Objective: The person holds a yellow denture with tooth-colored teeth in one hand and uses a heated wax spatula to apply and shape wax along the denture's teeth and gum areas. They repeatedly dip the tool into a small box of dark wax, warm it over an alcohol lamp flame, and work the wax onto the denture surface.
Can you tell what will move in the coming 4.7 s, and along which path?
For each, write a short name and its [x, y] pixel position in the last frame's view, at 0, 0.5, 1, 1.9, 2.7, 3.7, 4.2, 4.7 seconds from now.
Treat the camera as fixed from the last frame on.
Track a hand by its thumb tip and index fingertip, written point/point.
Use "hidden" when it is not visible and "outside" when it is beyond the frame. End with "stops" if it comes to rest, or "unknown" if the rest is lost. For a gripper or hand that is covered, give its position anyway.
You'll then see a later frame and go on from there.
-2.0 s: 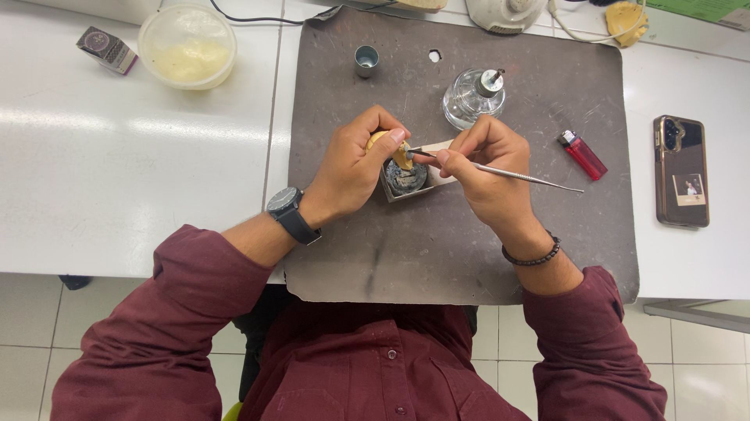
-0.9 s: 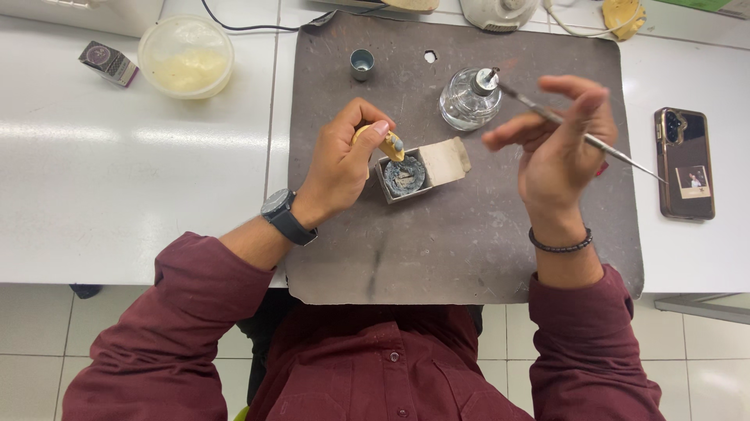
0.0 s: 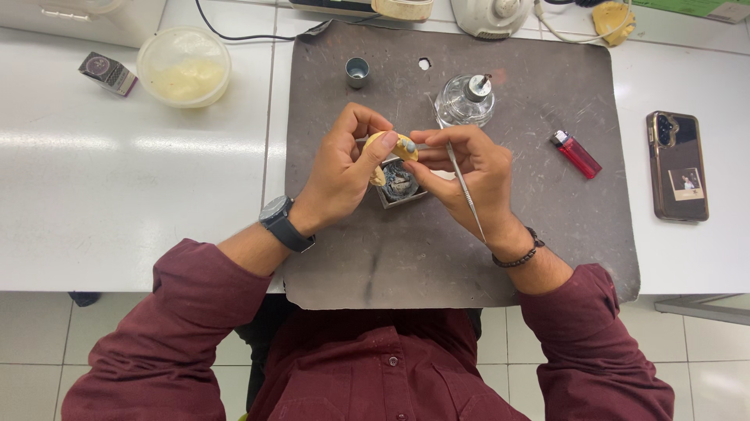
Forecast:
yellow denture model: [394, 146] [388, 139] [400, 140] [383, 138] [376, 128] [384, 168] [384, 175] [376, 119]
metal wax spatula: [458, 173] [485, 179] [459, 168] [463, 169] [537, 129] [534, 125] [535, 126] [484, 165]
left hand: [389, 138]/[386, 129] [380, 128]/[383, 123] [388, 135]/[401, 108] [407, 172]/[389, 116] [399, 159]/[387, 95] [409, 194]/[396, 134] [412, 202]/[394, 146] [397, 152]/[383, 88]
right hand: [411, 164]/[429, 138] [444, 147]/[439, 137] [409, 169]/[428, 144] [438, 155]/[430, 144] [512, 97]/[529, 105] [512, 92]/[527, 101] [513, 91]/[527, 102] [448, 159]/[459, 154]

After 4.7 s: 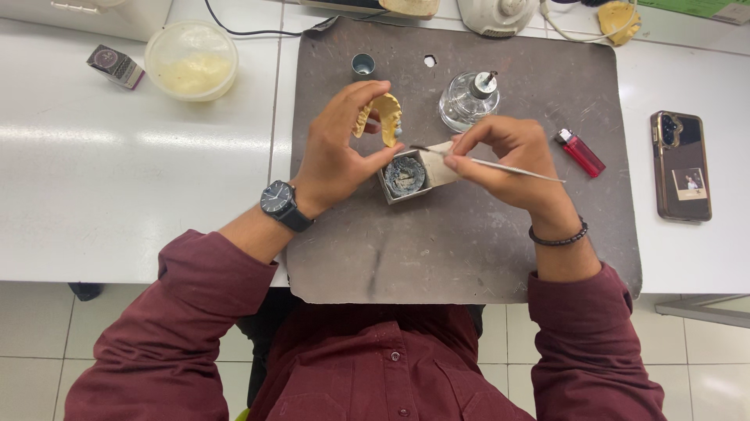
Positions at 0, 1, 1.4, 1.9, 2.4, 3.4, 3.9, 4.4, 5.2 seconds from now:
yellow denture model: [381, 115] [381, 114] [414, 101] [413, 112] [415, 138] stops
metal wax spatula: [487, 163] [470, 186] [519, 175] [535, 178] [508, 182] [512, 196] stops
left hand: [401, 149]/[388, 84] [401, 150]/[386, 80] [433, 148]/[417, 67] [426, 160]/[424, 78] [416, 175]/[428, 111] stops
right hand: [452, 156]/[463, 151] [439, 177]/[452, 179] [474, 158]/[487, 156] [485, 170]/[501, 161] [448, 169]/[469, 167] [450, 172]/[471, 179] stops

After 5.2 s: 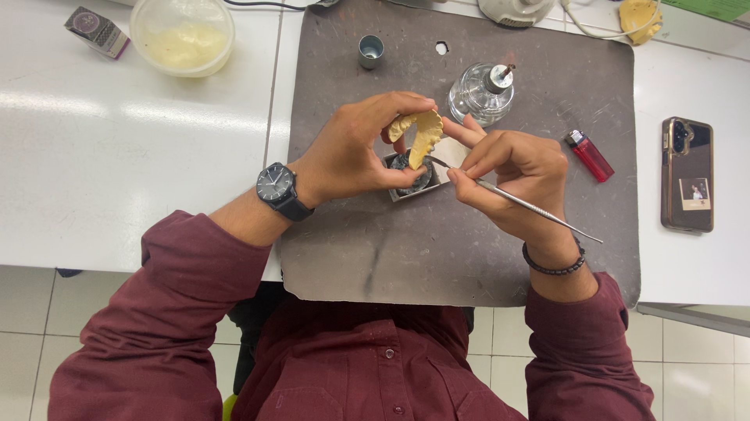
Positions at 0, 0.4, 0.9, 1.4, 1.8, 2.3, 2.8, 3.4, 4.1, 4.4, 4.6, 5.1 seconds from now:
yellow denture model: [421, 132] [421, 132] [415, 117] [400, 94] [396, 88] [396, 86] [399, 87] [396, 89] [393, 88] [397, 89] [412, 103] [418, 108]
metal wax spatula: [514, 198] [520, 197] [570, 150] [603, 125] [583, 125] [548, 125] [545, 123] [545, 123] [546, 123] [551, 126] [548, 152] [516, 172]
left hand: [423, 173]/[435, 103] [424, 172]/[435, 106] [421, 163]/[427, 92] [411, 142]/[414, 57] [409, 136]/[406, 52] [411, 135]/[405, 48] [409, 136]/[398, 55] [408, 135]/[391, 65] [410, 134]/[390, 59] [409, 135]/[403, 58] [412, 145]/[414, 72] [413, 151]/[422, 76]
right hand: [454, 169]/[474, 179] [459, 166]/[482, 177] [533, 106]/[557, 119] [586, 79]/[586, 93] [571, 78]/[569, 103] [524, 90]/[537, 97] [520, 92]/[535, 95] [520, 94]/[534, 97] [520, 91]/[536, 97] [524, 92]/[534, 94] [497, 128]/[506, 120] [470, 151]/[488, 154]

